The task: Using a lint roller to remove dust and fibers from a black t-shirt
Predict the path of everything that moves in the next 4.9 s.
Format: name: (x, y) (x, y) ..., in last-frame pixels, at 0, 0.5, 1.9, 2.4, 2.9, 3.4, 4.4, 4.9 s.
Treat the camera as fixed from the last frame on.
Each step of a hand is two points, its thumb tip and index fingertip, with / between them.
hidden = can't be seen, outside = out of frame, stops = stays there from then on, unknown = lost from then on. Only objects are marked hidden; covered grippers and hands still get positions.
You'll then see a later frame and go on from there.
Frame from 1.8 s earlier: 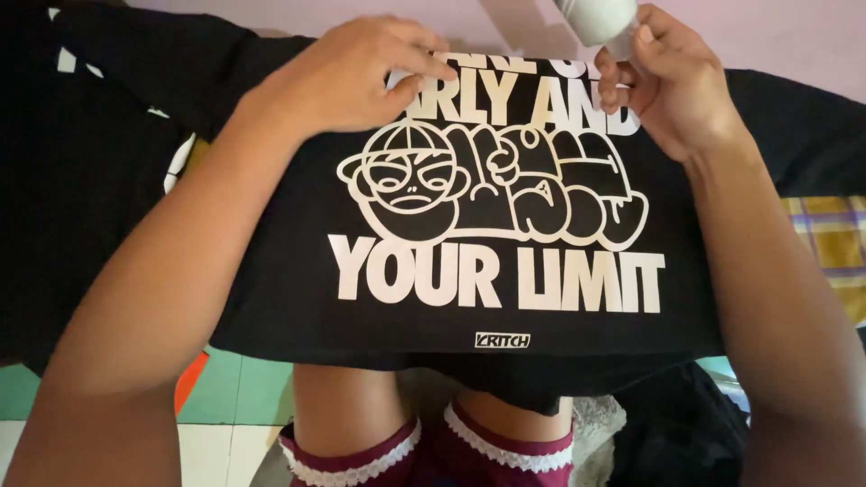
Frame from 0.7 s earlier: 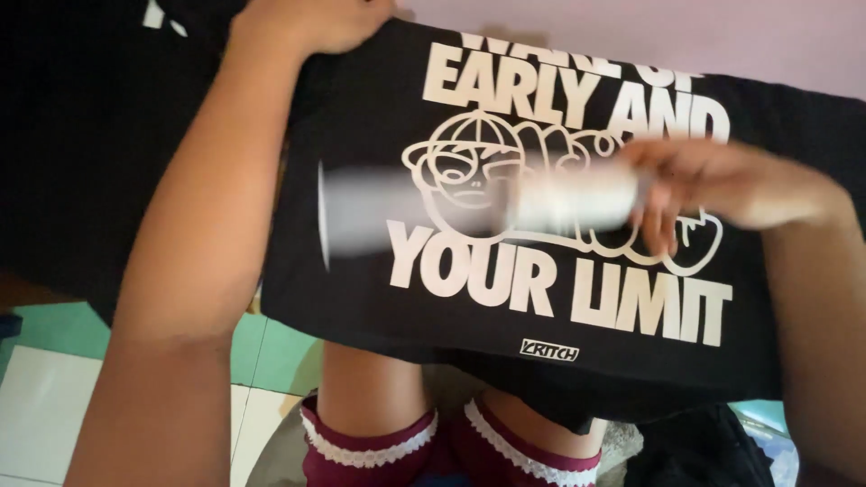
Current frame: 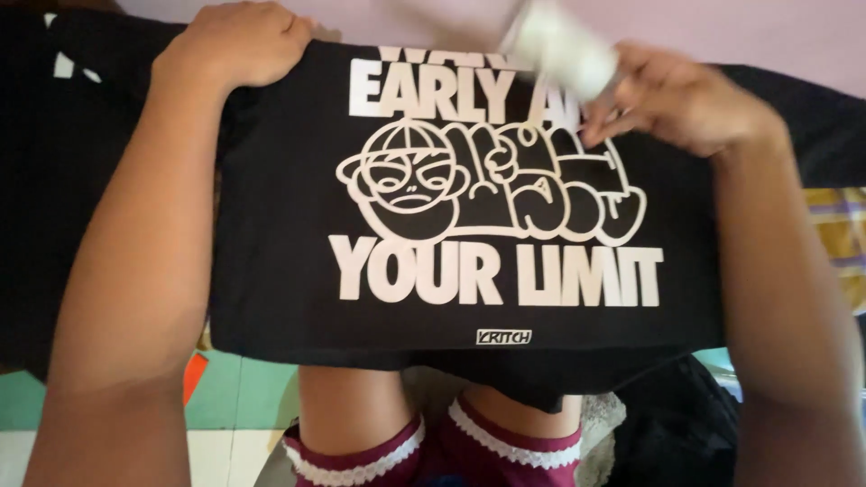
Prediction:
lint roller with clear plastic handle: (552, 45) (561, 29) (498, 76) (481, 229) (496, 217) (541, 23) (514, 214) (548, 14)
left hand: (306, 15)/(300, 31) (304, 20)/(291, 51) unknown
right hand: (619, 92)/(588, 77) (606, 49)/(570, 38) (591, 111)/(568, 96) (569, 183)/(528, 173) (586, 184)/(552, 173) (603, 82)/(597, 54) (604, 167)/(564, 154) (623, 68)/(635, 20)

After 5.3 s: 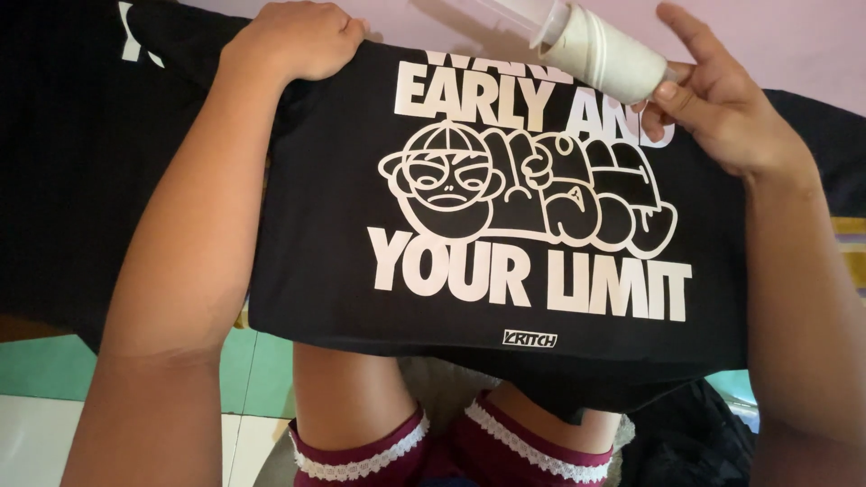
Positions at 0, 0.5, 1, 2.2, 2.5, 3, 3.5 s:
lint roller with clear plastic handle: (590, 47) (580, 51) (591, 35) (550, 68) (550, 73) (540, 111) (586, 88)
left hand: (360, 18)/(356, 34) (358, 17)/(363, 36) (358, 17)/(358, 41) (356, 22)/(338, 48) (353, 33)/(352, 51) (365, 23)/(352, 34) (364, 22)/(345, 36)
right hand: (659, 90)/(655, 14) (655, 88)/(658, 25) (665, 75)/(637, 32) (599, 120)/(645, 73) (623, 115)/(640, 81) (624, 125)/(631, 95) (685, 92)/(675, 73)

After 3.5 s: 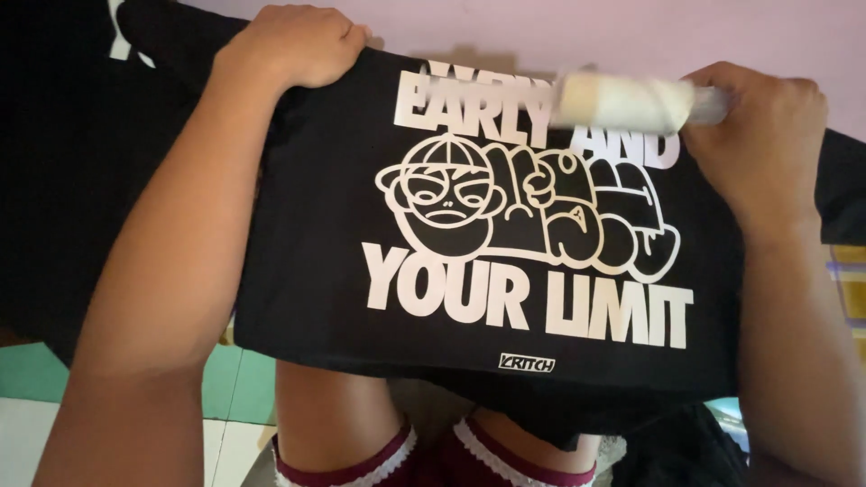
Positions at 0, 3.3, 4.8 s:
lint roller with clear plastic handle: (595, 101) (549, 203) (570, 40)
left hand: (369, 24)/(348, 38) (365, 19)/(359, 22) (367, 22)/(346, 47)
right hand: (697, 110)/(688, 90) (642, 159)/(599, 165) (623, 98)/(637, 80)

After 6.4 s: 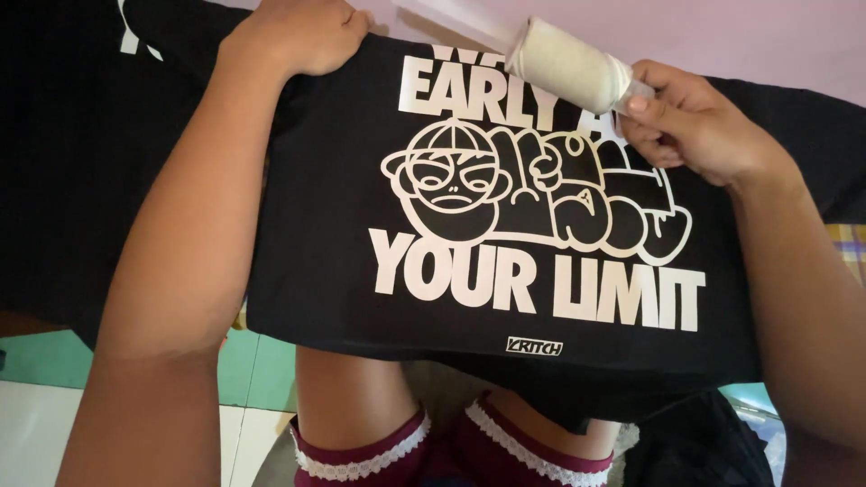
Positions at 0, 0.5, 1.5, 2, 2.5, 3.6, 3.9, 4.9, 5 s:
lint roller with clear plastic handle: (552, 57) (496, 206) (570, 52) (531, 140) (600, 36) (528, 123) (535, 83) (562, 29) (564, 23)
left hand: (360, 14)/(340, 51) (363, 13)/(349, 35) (367, 12)/(360, 32) (357, 17)/(347, 34) (448, 51)/(439, 46) (424, 85)/(389, 43) (418, 91)/(373, 11) unknown
right hand: (624, 110)/(607, 112) (598, 200)/(562, 198) (642, 107)/(603, 91) (623, 162)/(574, 134) (659, 69)/(650, 64) (621, 149)/(585, 136) (618, 130)/(587, 107) (625, 79)/(619, 70) (632, 70)/(623, 58)

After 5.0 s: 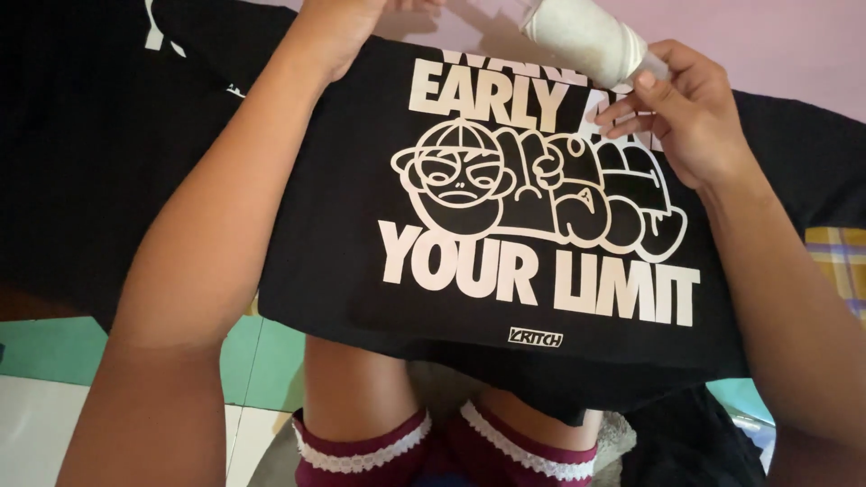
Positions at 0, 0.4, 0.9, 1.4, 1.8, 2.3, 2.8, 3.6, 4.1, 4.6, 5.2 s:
lint roller with clear plastic handle: (571, 30) (616, 21) (637, 9) (591, 1) (662, 19) (735, 14) (570, 40) (578, 48) (548, 63) (578, 31) (578, 47)
left hand: outside outside/(426, 35) (484, 13)/(495, 65) (520, 81)/(552, 85) (533, 184)/(581, 135) (541, 114)/(553, 88) (513, 34)/(528, 7) (518, 39)/outside outside outside (510, 32)/(502, 30)
right hand: (634, 74)/(626, 64) (717, 21)/(709, 25) (814, 24)/outside (557, 159)/(565, 77) (578, 146)/(605, 34) (650, 76)/(670, 49) (613, 101)/(573, 102) (645, 89)/(657, 38) (667, 59)/(673, 19) (589, 100)/outside (599, 89)/(644, 34)

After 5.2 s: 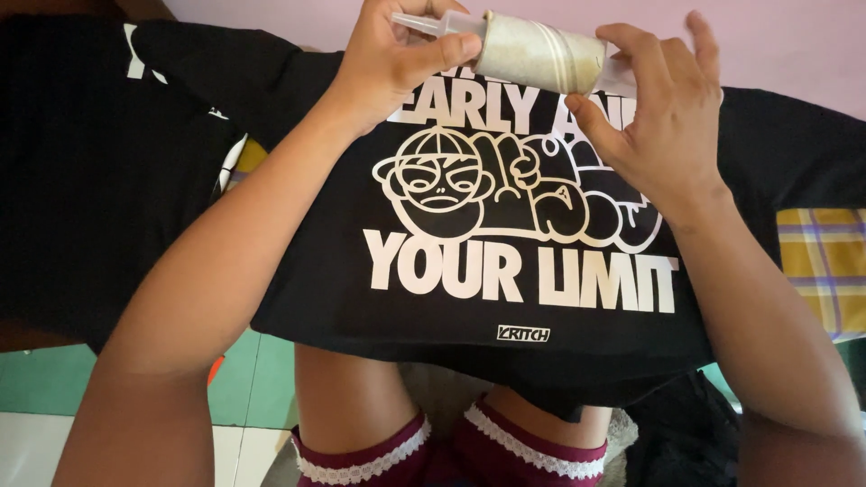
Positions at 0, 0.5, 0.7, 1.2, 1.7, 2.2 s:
right hand: (568, 92)/(605, 38) (574, 101)/(603, 56) (574, 100)/(601, 56) (574, 100)/(601, 55) (572, 100)/(600, 54) (571, 102)/(593, 57)

